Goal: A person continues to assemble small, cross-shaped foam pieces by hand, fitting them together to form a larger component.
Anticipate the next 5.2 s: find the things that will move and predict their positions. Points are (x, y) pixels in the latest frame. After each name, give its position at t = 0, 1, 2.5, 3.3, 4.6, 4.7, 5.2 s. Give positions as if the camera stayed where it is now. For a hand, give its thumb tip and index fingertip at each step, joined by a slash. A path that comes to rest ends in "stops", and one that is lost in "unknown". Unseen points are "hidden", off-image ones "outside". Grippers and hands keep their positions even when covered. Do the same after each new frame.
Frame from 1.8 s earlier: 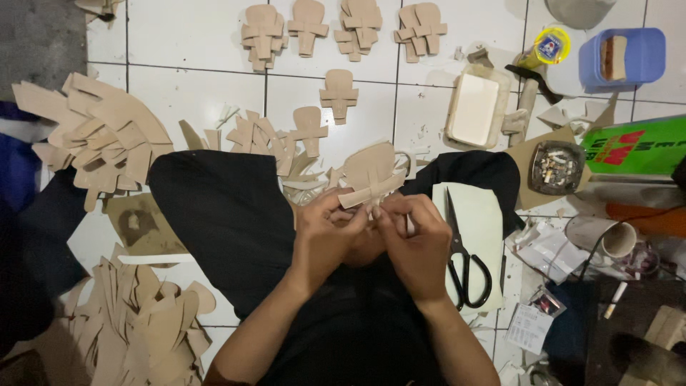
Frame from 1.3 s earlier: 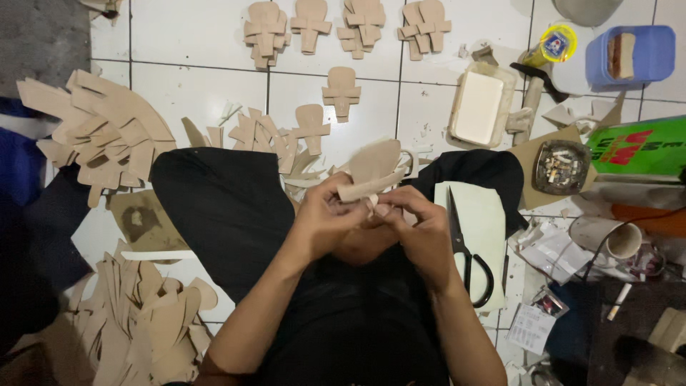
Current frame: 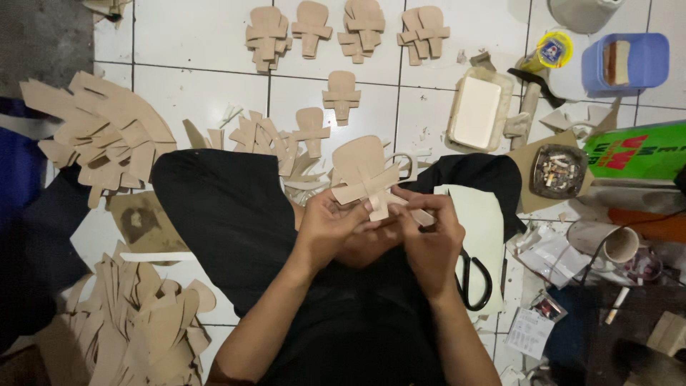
beige cross-shaped foam piece: (364, 179) (380, 178) (387, 184) (395, 182) (404, 175) (409, 176) (389, 171)
short beige foam strip: (413, 210) (400, 207) (398, 213) (400, 217) (396, 207) (397, 207) (383, 200)
left hand: (378, 201)/(372, 189) (378, 193)/(378, 189) (385, 213)/(384, 196) (385, 216)/(386, 202) (367, 210)/(361, 204) (368, 215)/(355, 179) (378, 202)/(366, 195)
right hand: (387, 203)/(409, 208) (387, 199)/(386, 196) (387, 216)/(394, 212) (396, 208)/(398, 207) (403, 209)/(404, 196) (408, 207)/(409, 194) (395, 204)/(412, 191)

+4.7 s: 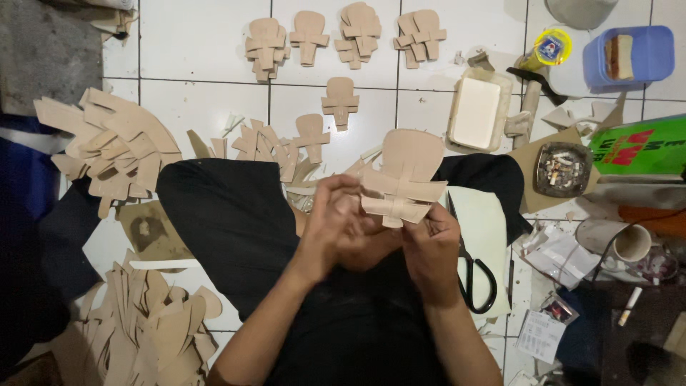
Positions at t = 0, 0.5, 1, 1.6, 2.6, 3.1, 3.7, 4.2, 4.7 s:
beige cross-shaped foam piece: (406, 178) (386, 174) (363, 175) (354, 190) (360, 179) (399, 102) (388, 89) stops
short beige foam strip: (396, 209) (381, 202) (365, 203) (368, 217) (373, 200) (403, 115) (390, 102) stops
stack of beige cross-shaped foam pieces: (419, 36) (419, 36) (419, 36) (419, 36) (419, 36) (419, 36) (416, 26) (423, 66) (421, 69)
left hand: (365, 218)/(352, 182) (376, 205)/(363, 198) (370, 202)/(347, 192) (370, 195)/(361, 213) (371, 195)/(354, 180) (322, 164)/(303, 144) (289, 171)/(295, 163) (299, 177)/(303, 168) (304, 148)/(295, 140)
right hand: (406, 208)/(407, 196) (394, 206)/(410, 192) (403, 201)/(387, 196) (380, 213)/(389, 211) (375, 210)/(386, 194) (407, 120)/(411, 116) (407, 34)/outside (407, 72)/(414, 50) (393, 97)/(408, 82)

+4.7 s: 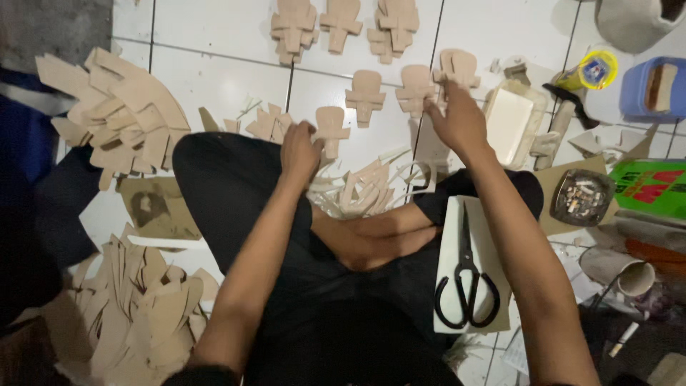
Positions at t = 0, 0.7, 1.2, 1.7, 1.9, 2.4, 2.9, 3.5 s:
beige cross-shaped foam piece: (330, 130) (323, 117) (346, 123) (320, 109) (296, 97) (364, 100) stops
flat beige foam cutout: hidden hidden hidden hidden hidden hidden (369, 181) (385, 188)
left hand: (320, 141)/(312, 132) (334, 122)/(319, 117) (342, 138)/(346, 121) (320, 129)/(320, 106) (303, 114)/(298, 94) (352, 116)/(343, 116) (340, 165)/(340, 157) (391, 196)/(385, 192)
right hand: (423, 102)/(440, 88) (406, 196)/(397, 190) (388, 191)/(389, 184) (387, 196)/(391, 185) (386, 197)/(387, 184) (388, 195)/(392, 183) (376, 195)/(381, 184) (392, 196)/(398, 180)

